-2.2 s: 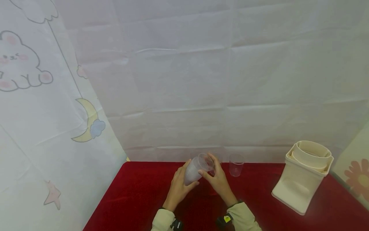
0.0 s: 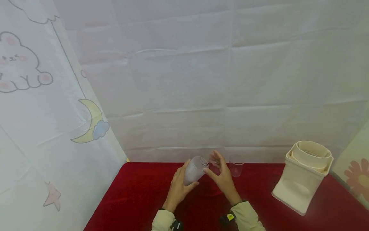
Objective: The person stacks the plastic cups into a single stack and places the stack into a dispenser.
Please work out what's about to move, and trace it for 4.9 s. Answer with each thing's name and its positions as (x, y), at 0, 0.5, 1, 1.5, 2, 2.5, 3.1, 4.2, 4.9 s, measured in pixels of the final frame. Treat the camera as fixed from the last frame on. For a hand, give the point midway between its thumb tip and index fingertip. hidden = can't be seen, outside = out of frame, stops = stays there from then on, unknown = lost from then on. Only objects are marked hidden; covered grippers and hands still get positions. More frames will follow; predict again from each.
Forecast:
right hand: (214, 161) (217, 159) (221, 158) (226, 156) (227, 156) (229, 156) (234, 154) (241, 154) (244, 154)

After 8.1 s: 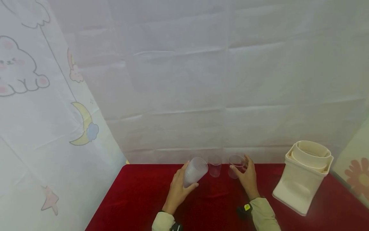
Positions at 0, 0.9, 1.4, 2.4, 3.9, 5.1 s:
clear plastic cup: (236, 166) (234, 163) (234, 160) (234, 157) (234, 154) (233, 152)
right hand: (243, 161) (241, 158) (240, 155) (241, 153) (243, 151) (243, 149)

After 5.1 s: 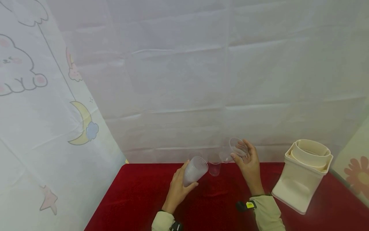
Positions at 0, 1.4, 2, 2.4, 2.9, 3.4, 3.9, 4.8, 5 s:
clear plastic cup: (233, 151) (231, 150) (229, 150) (228, 150) (224, 151) (220, 154) (217, 155) (212, 157) (211, 157)
right hand: (243, 148) (241, 148) (239, 148) (238, 148) (234, 149) (229, 151) (225, 152) (221, 154) (220, 155)

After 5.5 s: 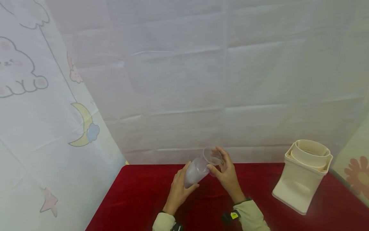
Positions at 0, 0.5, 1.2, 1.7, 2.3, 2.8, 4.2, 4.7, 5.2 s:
clear plastic cup: (208, 160) (207, 160) (205, 163) (203, 164) (201, 165) (200, 165) hidden hidden hidden
right hand: (217, 157) (216, 158) (212, 161) (210, 162) (208, 164) (207, 166) (208, 164) (215, 160) (220, 159)

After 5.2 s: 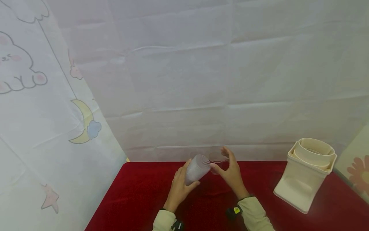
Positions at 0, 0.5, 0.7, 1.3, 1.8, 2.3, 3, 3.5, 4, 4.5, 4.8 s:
clear plastic cup: (216, 164) (216, 164) (216, 164) (216, 164) (216, 164) (216, 164) (216, 163) (217, 163) (219, 160) (220, 158) (221, 155)
right hand: (222, 157) (225, 157) (226, 158) (224, 159) (224, 159) (224, 160) (222, 161) (221, 160) (224, 156) (225, 154) (228, 151)

